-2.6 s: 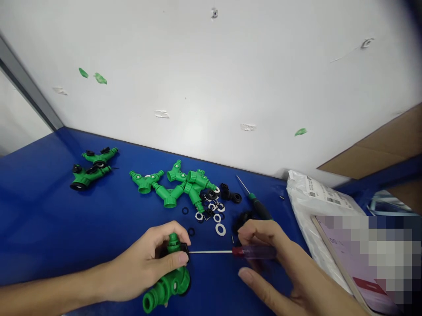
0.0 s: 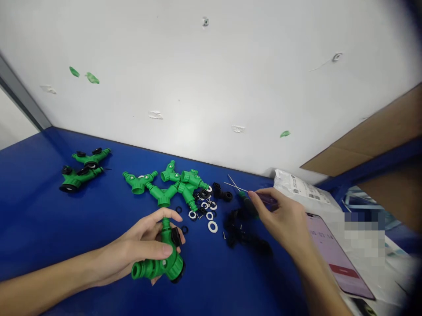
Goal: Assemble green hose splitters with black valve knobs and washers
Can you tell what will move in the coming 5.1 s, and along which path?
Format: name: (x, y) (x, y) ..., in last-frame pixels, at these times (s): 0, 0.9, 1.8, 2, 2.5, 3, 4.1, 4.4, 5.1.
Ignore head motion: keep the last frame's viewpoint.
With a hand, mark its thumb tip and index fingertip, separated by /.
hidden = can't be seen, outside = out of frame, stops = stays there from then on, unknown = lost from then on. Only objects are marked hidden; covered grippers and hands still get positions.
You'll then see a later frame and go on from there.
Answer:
green Y-shaped hose splitter: (165, 262) (169, 248) (169, 248) (169, 245) (166, 254) (164, 257) (164, 264) (161, 260) (170, 256)
red and purple handled screwdriver: (251, 194) hidden (233, 199) stops
black valve knob: (216, 189) (218, 187) (215, 201) (193, 223) (171, 255) (163, 261) (199, 223) (202, 224) (176, 261)
left hand: (175, 248)/(183, 222) (169, 267)/(183, 210) (163, 246)/(184, 211) (172, 290)/(181, 206) (178, 285)/(185, 217) (177, 294)/(187, 224) (172, 301)/(189, 216) (159, 298)/(189, 212) (184, 291)/(188, 212)
right hand: (249, 191)/(251, 198) (215, 186)/(214, 185) (218, 205)/(216, 200) (198, 227)/(196, 218) (177, 254)/(171, 255) (172, 265)/(160, 261) (203, 227)/(202, 226) (207, 220)/(201, 216) (181, 272)/(179, 266)

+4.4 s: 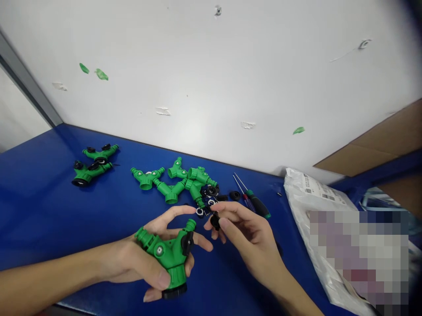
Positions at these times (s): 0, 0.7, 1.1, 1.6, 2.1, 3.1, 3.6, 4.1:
green Y-shaped hose splitter: (171, 255) (179, 252) (180, 249) (180, 245) (182, 248) (184, 245) stops
black valve knob: (216, 220) (191, 260) (192, 253) (193, 249) (223, 222) (195, 243) stops
left hand: (172, 292)/(198, 208) (194, 287)/(196, 208) (190, 276)/(201, 229) (197, 264)/(205, 239) (187, 248)/(205, 231) (193, 255)/(202, 229) (193, 254)/(200, 227) (187, 256)/(194, 225)
right hand: (217, 217)/(210, 213) (192, 268)/(190, 262) (195, 257)/(191, 260) (195, 248)/(196, 260) (223, 221)/(224, 222) (200, 246)/(192, 246) (197, 245)/(190, 256) (198, 243)/(191, 251)

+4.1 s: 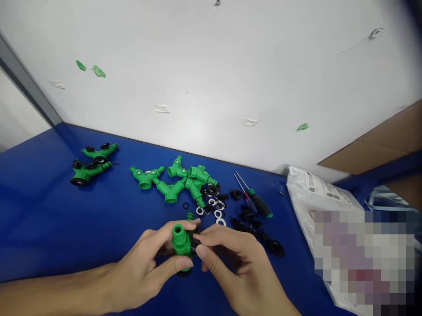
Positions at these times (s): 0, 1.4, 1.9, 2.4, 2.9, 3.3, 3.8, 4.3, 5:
green Y-shaped hose splitter: (182, 245) (183, 250) (183, 252) (181, 244) (183, 248) (181, 242) (181, 251) (176, 251) (169, 245)
black valve knob: (194, 245) (193, 247) (194, 248) (195, 247) (196, 244) (193, 237) (195, 254) (189, 250) (183, 246)
left hand: (187, 257)/(194, 225) (195, 258)/(200, 237) (194, 262)/(205, 240) (185, 262)/(197, 230) (195, 265)/(203, 230) (194, 253)/(205, 227) (192, 263)/(205, 247) (184, 266)/(196, 231) (175, 262)/(181, 227)
right hand: (197, 244)/(190, 253) (204, 255)/(187, 251) (206, 255)/(185, 251) (192, 256)/(187, 255) (195, 252)/(188, 247) (196, 243)/(185, 236) (198, 258)/(194, 246) (191, 255)/(190, 255) (187, 255)/(189, 267)

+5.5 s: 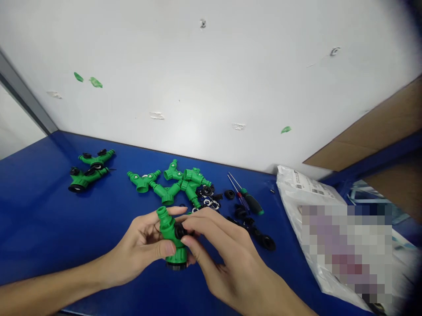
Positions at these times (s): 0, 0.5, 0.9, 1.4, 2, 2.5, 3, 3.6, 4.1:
green Y-shaped hose splitter: (173, 239) (184, 233) (186, 230) (183, 231) (180, 230) (176, 222) (179, 228) (185, 245) (184, 246)
black valve knob: (179, 230) (179, 228) (177, 225) (174, 227) (168, 221) (167, 215) (171, 220) (190, 240) (189, 240)
small silver screw: hidden hidden hidden hidden hidden hidden (210, 208) (193, 240) hidden
left hand: (177, 244)/(186, 208) (178, 237)/(187, 221) (179, 231)/(186, 213) (184, 232)/(183, 219) (180, 219)/(179, 216) (168, 207)/(174, 208) (167, 201)/(180, 210) (184, 234)/(191, 238) (186, 234)/(191, 235)
right hand: (190, 239)/(179, 238) (215, 220)/(214, 201) (203, 234)/(200, 211) (202, 232)/(199, 215) (214, 221)/(207, 211) (212, 217)/(205, 217) (215, 206)/(211, 211) (198, 237)/(193, 244) (195, 244)/(194, 247)

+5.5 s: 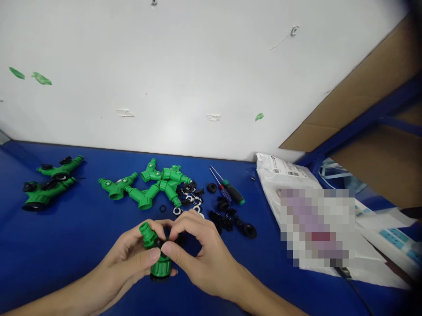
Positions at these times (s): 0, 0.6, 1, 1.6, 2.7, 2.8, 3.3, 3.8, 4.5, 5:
green Y-shaped hose splitter: (157, 251) (154, 241) (156, 243) (149, 228) (149, 232) (149, 232) (154, 230) (152, 229) stops
red and purple handled screwdriver: (222, 187) (222, 187) (221, 188) (208, 206) (201, 222) (202, 222) (211, 222) (207, 225) stops
black valve knob: (160, 246) (152, 235) (153, 239) (144, 222) (141, 225) (141, 224) (150, 224) (152, 228) (156, 232) (156, 232)
small silver screw: hidden (154, 236) (154, 240) (145, 223) (143, 226) (142, 225) (152, 225) (155, 227) (159, 233) (160, 233)
left hand: (163, 244)/(164, 247) (153, 230)/(156, 229) (153, 234)/(154, 234) (143, 215)/(146, 215) (141, 217)/(143, 218) (140, 217)/(143, 219) (150, 221)/(152, 220) (151, 227)/(155, 224) (157, 234)/(161, 229) (158, 234)/(161, 231)
right hand: (163, 242)/(170, 248) (226, 191)/(227, 195) (223, 192)/(225, 195) (221, 206)/(214, 202) (216, 225)/(209, 217) (217, 224)/(209, 216) (222, 222)/(216, 216) (219, 225)/(210, 220) (211, 225)/(212, 231) (210, 227)/(207, 223)

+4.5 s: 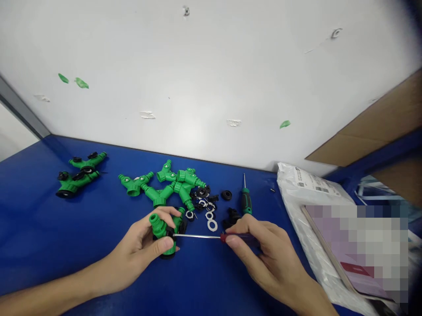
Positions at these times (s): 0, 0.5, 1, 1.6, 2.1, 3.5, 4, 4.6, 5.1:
green Y-shaped hose splitter: (165, 231) (164, 231) (162, 229) (162, 228) (160, 227) (161, 224) (163, 237) (163, 235) (156, 225)
red and purple handled screwdriver: (225, 237) (223, 237) (220, 237) (219, 234) (219, 238) (219, 233) (238, 195) (227, 199) (227, 199)
black valve knob: (170, 233) (170, 234) (170, 234) (169, 231) (167, 229) (161, 222) (155, 228) (151, 228) (145, 216)
left hand: (171, 236)/(175, 231) (173, 236)/(175, 233) (172, 236)/(173, 231) (171, 230)/(171, 228) (170, 229)/(170, 227) (163, 217)/(163, 219) (164, 233)/(169, 214) (169, 236)/(170, 213) (163, 213)/(160, 207)
right hand: (228, 235)/(229, 241) (227, 237)/(224, 232) (226, 238)/(222, 238) (229, 238)/(223, 230) (222, 242)/(221, 241) (223, 227)/(221, 245) (238, 193)/(243, 199) (220, 213)/(219, 219) (187, 233)/(180, 234)

